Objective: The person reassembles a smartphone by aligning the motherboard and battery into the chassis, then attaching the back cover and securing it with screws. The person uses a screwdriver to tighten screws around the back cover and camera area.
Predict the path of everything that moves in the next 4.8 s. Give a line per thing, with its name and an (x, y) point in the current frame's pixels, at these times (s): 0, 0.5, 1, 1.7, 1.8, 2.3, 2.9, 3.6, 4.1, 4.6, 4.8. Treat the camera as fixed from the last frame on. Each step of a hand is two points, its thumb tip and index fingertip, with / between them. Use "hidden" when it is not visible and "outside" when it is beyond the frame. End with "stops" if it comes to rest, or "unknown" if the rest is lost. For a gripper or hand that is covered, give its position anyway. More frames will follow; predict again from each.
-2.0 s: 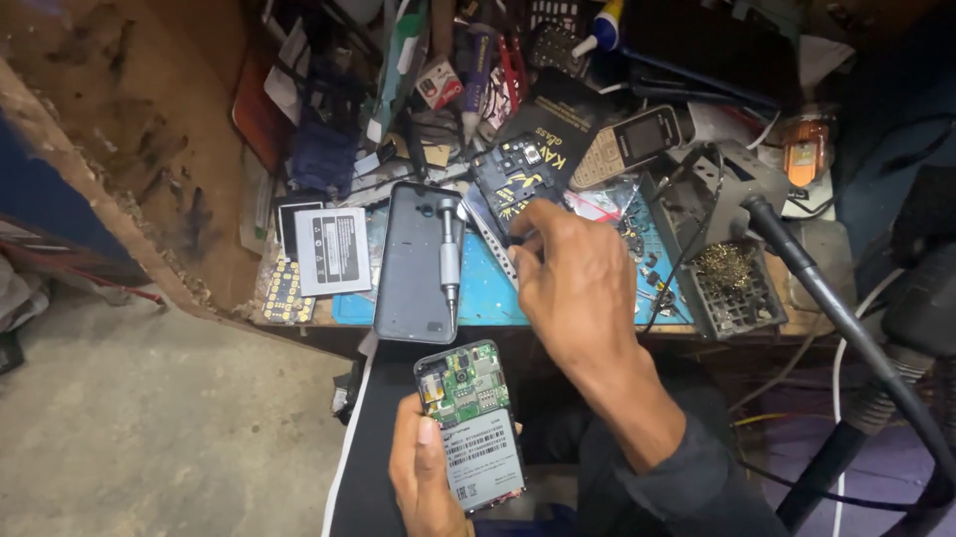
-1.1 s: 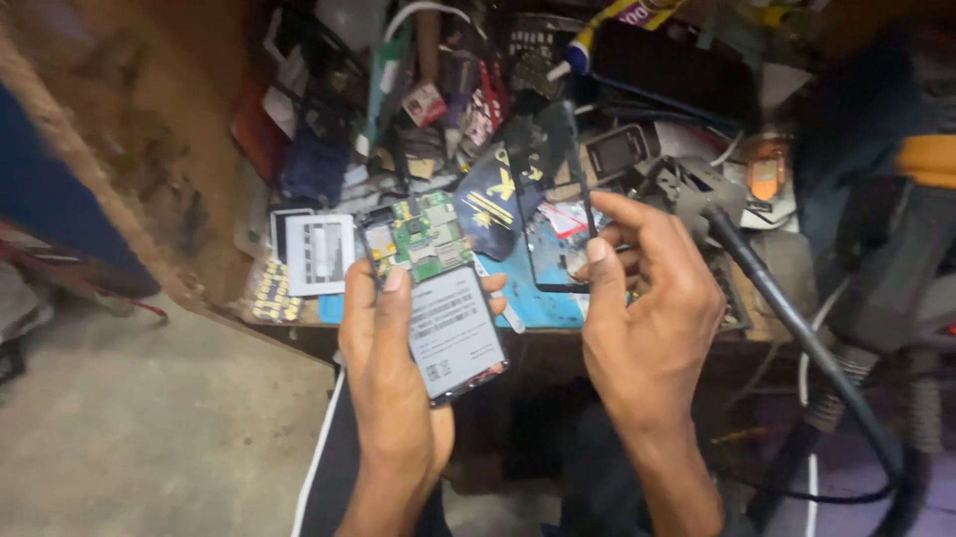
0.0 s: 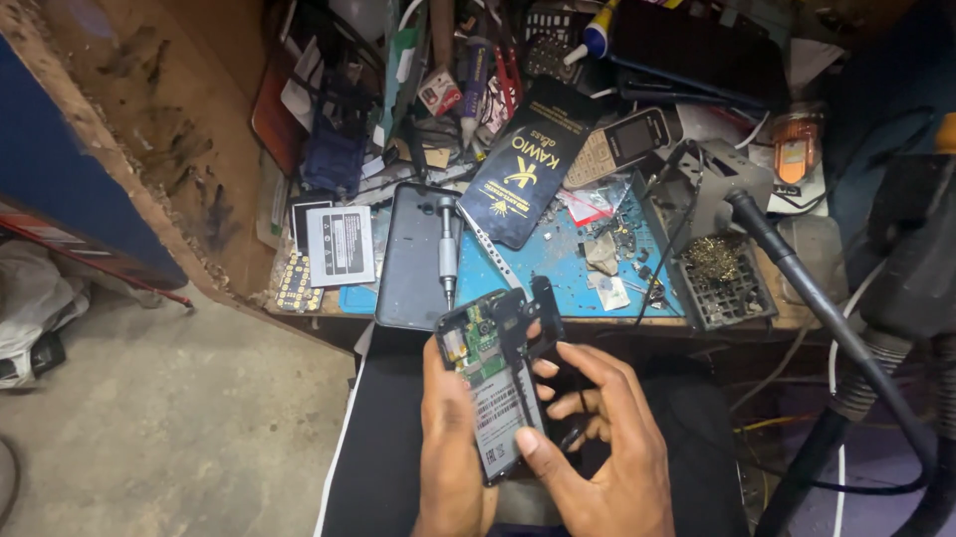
opened smartphone with green motherboard: (488, 385) (486, 386) (463, 378) (456, 386) (469, 393) (488, 410) (492, 416) (493, 425) (487, 434) stops
black plastic phone midframe: (544, 373) (517, 377) (567, 378) (537, 394) (548, 411) (556, 419) (548, 425) (559, 423) (560, 429) stops
small silver phone speaker: hidden hidden hidden hidden hidden hidden hidden (556, 388) (555, 392) (583, 372) (586, 374)
left hand: (445, 375)/(481, 321) (428, 362)/(468, 317) (482, 362)/(457, 315) (499, 370)/(454, 319) (507, 378)/(468, 325) (520, 383)/(497, 329) (513, 383)/(503, 337) (515, 389)/(502, 349) stops
right hand: (527, 436)/(567, 357) (512, 457)/(545, 374) (628, 426)/(558, 365) (610, 396)/(554, 380) (594, 400)/(576, 357) (578, 396)/(586, 359) (576, 398)/(579, 360) (559, 404)/(575, 373) (568, 394)/(570, 380) (602, 372)/(590, 366) (590, 381)/(593, 366)

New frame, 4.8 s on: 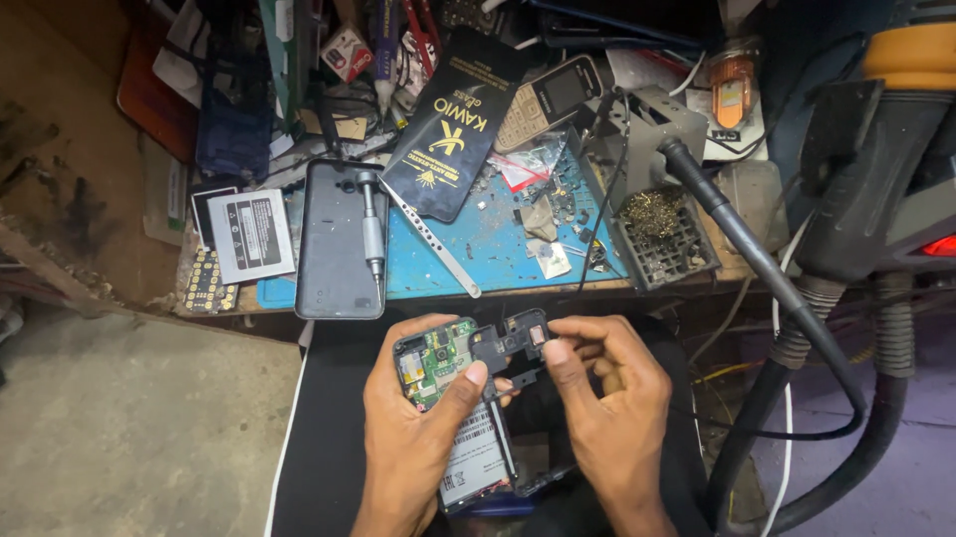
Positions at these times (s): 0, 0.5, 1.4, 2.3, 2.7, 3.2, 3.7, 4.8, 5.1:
opened smartphone with green motherboard: (457, 413) (458, 414) (468, 421) (469, 422) (470, 422) (464, 419) (467, 420) (439, 400) (439, 406)
black plastic phone midframe: (527, 401) (528, 403) (541, 412) (542, 415) (544, 415) (537, 411) (539, 413) (512, 385) (514, 386)
small silver phone speaker: (547, 339) (548, 341) (554, 344) hidden hidden (553, 345) (551, 347) (515, 318) (518, 321)
left hand: (482, 364)/(458, 327) (484, 368)/(460, 328) (498, 378)/(477, 336) (499, 380)/(475, 335) (503, 384)/(479, 335) (491, 373)/(471, 334) (493, 376)/(473, 336) (451, 355)/(420, 315) (468, 365)/(423, 316)
right hand: (550, 345)/(553, 330) (560, 352)/(561, 330) (560, 345)/(559, 317) (559, 354)/(559, 331) (555, 352)/(558, 330) (561, 347)/(560, 331) (559, 350)/(561, 334) (556, 370)/(542, 355) (557, 365)/(541, 350)

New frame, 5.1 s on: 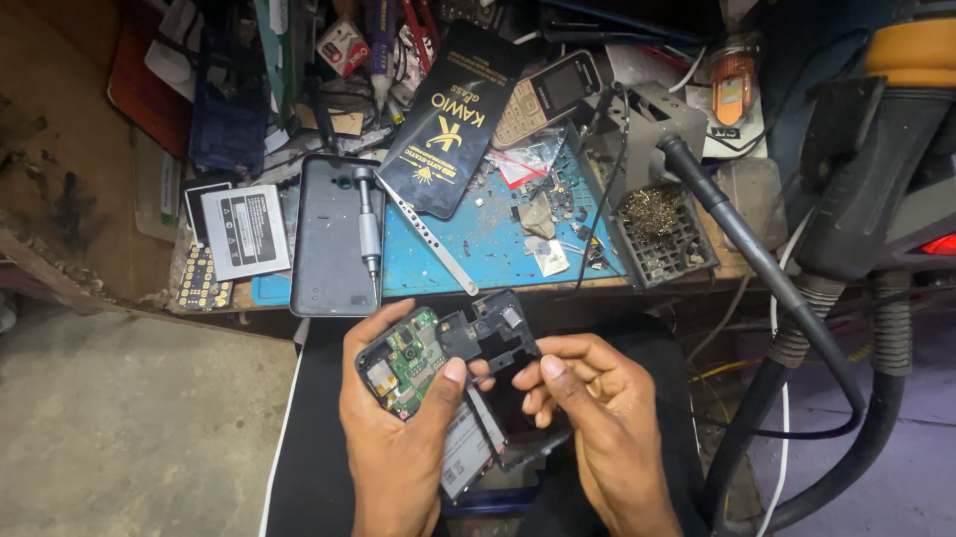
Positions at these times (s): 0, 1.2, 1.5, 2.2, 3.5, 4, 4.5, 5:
opened smartphone with green motherboard: (432, 400) (453, 419) (453, 419) (450, 420) (460, 424) stops
black plastic phone midframe: (506, 380) (530, 408) (528, 408) (525, 404) (536, 411) (543, 417) stops
small silver phone speaker: (511, 316) (544, 344) (541, 345) (556, 337) (551, 346) (567, 343) (569, 346) (557, 356)
left hand: (461, 359)/(416, 311) (487, 382)/(452, 320) (489, 382)/(451, 312) (484, 381)/(447, 322) (495, 383)/(459, 317) (498, 388)/(464, 321) (501, 389)/(468, 329) (504, 389)/(471, 328)
right hand: (549, 360)/(534, 345) (549, 360)/(557, 331) (540, 359)/(552, 336) (559, 350)/(565, 340) (554, 359)/(549, 328) (574, 349)/(579, 335) (579, 346)/(578, 336) (568, 353)/(562, 343)

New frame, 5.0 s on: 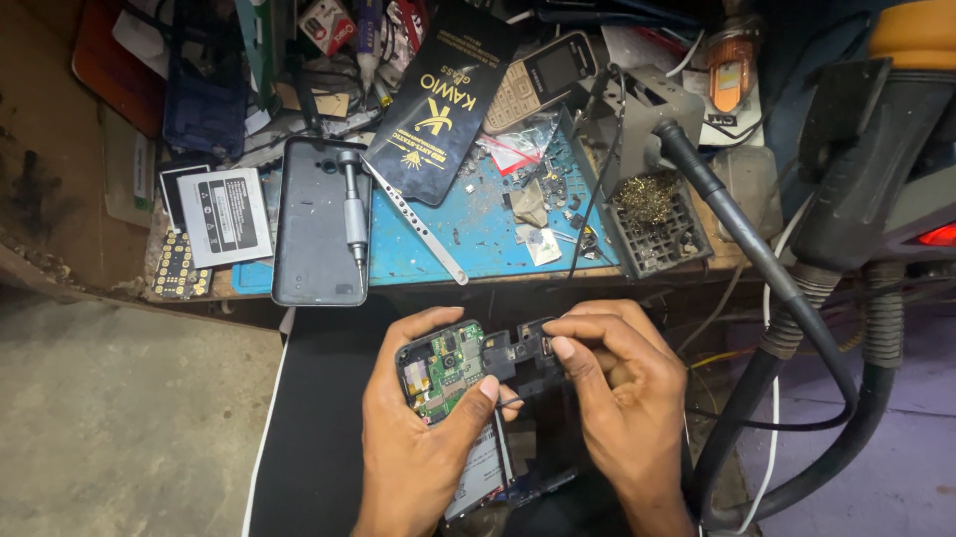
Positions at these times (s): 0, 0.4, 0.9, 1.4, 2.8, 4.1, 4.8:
opened smartphone with green motherboard: (457, 416) (453, 415) (449, 410) (446, 405) (391, 305) (380, 318) (378, 325)
black plastic phone midframe: (535, 407) (530, 407) (528, 411) (509, 430) (469, 325) (473, 343) (484, 325)
small silver phone speaker: (548, 345) (547, 344) (540, 352) (508, 368) hidden (455, 300) (466, 247)
left hand: (495, 377)/(462, 316) (491, 379)/(458, 318) (495, 379)/(458, 316) (482, 369)/(449, 310) (458, 275)/(373, 190) (435, 285)/(348, 217) (409, 277)/(355, 209)
right hand: (559, 342)/(554, 332) (556, 342)/(560, 313) (548, 349)/(553, 322) (522, 379)/(520, 352) (471, 281)/(482, 276) (475, 298)/(468, 281) (499, 271)/(489, 261)

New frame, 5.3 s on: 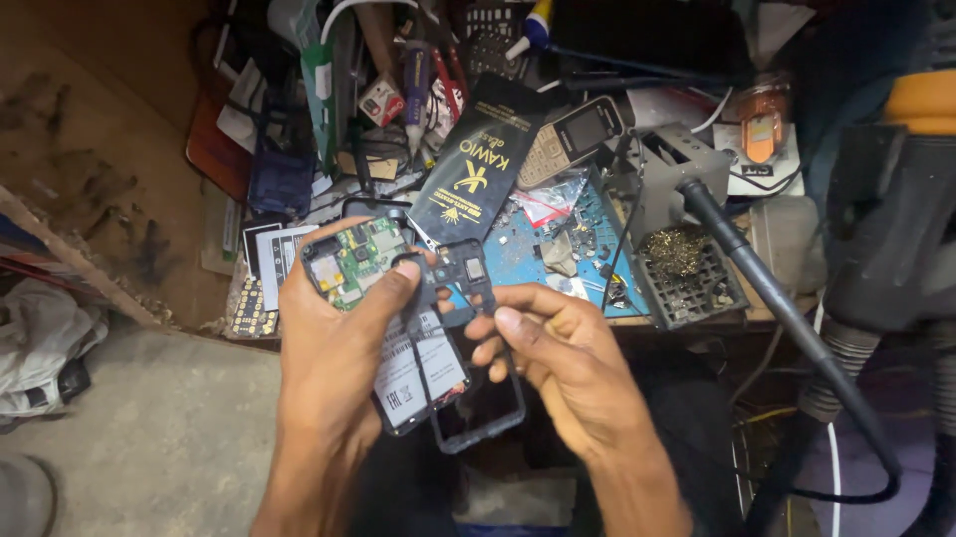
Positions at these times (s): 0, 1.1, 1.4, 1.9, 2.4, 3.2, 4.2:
opened smartphone with green motherboard: (388, 324) (402, 285) (409, 282) (412, 285) (414, 284) (380, 262) (458, 301)
black plastic phone midframe: (463, 346) (459, 300) (445, 296) (421, 291) (418, 290) (380, 262) (458, 301)
left hand: (412, 266)/(379, 223) (460, 228)/(385, 185) (468, 227)/(382, 185) (461, 223)/(387, 184) (470, 232)/(405, 194) (309, 178)/(387, 129) (390, 239)/(413, 205)
right hand: (506, 316)/(483, 305) (484, 287)/(464, 269) (473, 281)/(458, 262) (460, 291)/(440, 254) (456, 291)/(433, 257) (457, 289)/(416, 288) (525, 321)/(508, 311)

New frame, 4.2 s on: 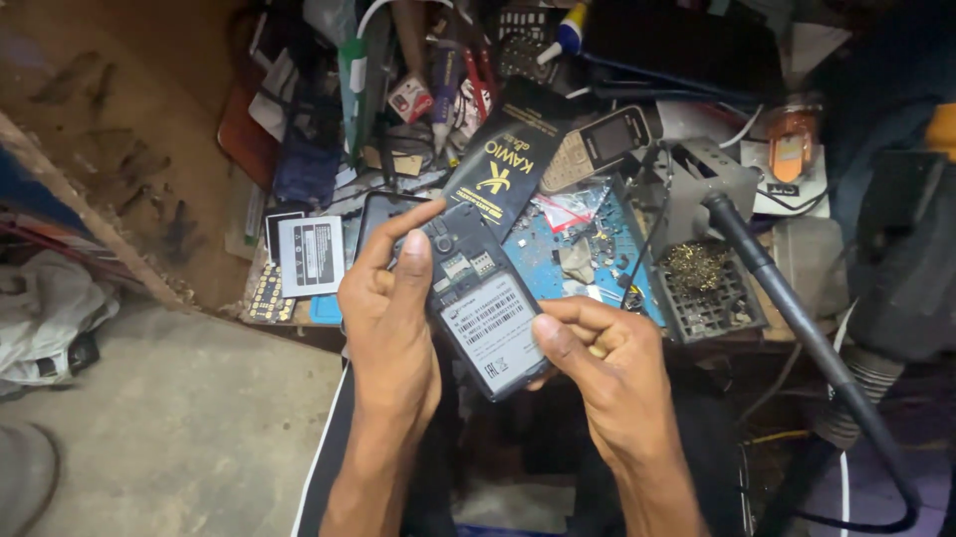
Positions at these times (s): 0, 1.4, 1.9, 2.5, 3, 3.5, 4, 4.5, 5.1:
opened smartphone with green motherboard: (476, 301) (480, 328) (483, 334) (515, 337) (519, 353) (525, 340) (542, 349) (529, 346) (518, 345)
black plastic phone midframe: (476, 301) (480, 328) (483, 334) (515, 337) (519, 353) (525, 340) (542, 349) (529, 346) (518, 345)
left hand: (418, 236)/(439, 205) (430, 274)/(432, 260) (442, 275)/(439, 267) (491, 296)/(473, 259) (522, 320)/(515, 302) (511, 317)/(502, 302) (535, 341)/(533, 329) (541, 331)/(530, 308) (534, 352)/(525, 317)
right hand: (540, 325)/(524, 314) (522, 325)/(519, 324) (511, 339)/(506, 328) (550, 321)/(546, 335) (540, 328)/(545, 307) (557, 328)/(554, 296) (561, 343)/(571, 329) (561, 323)/(571, 314) (556, 334)/(558, 319)

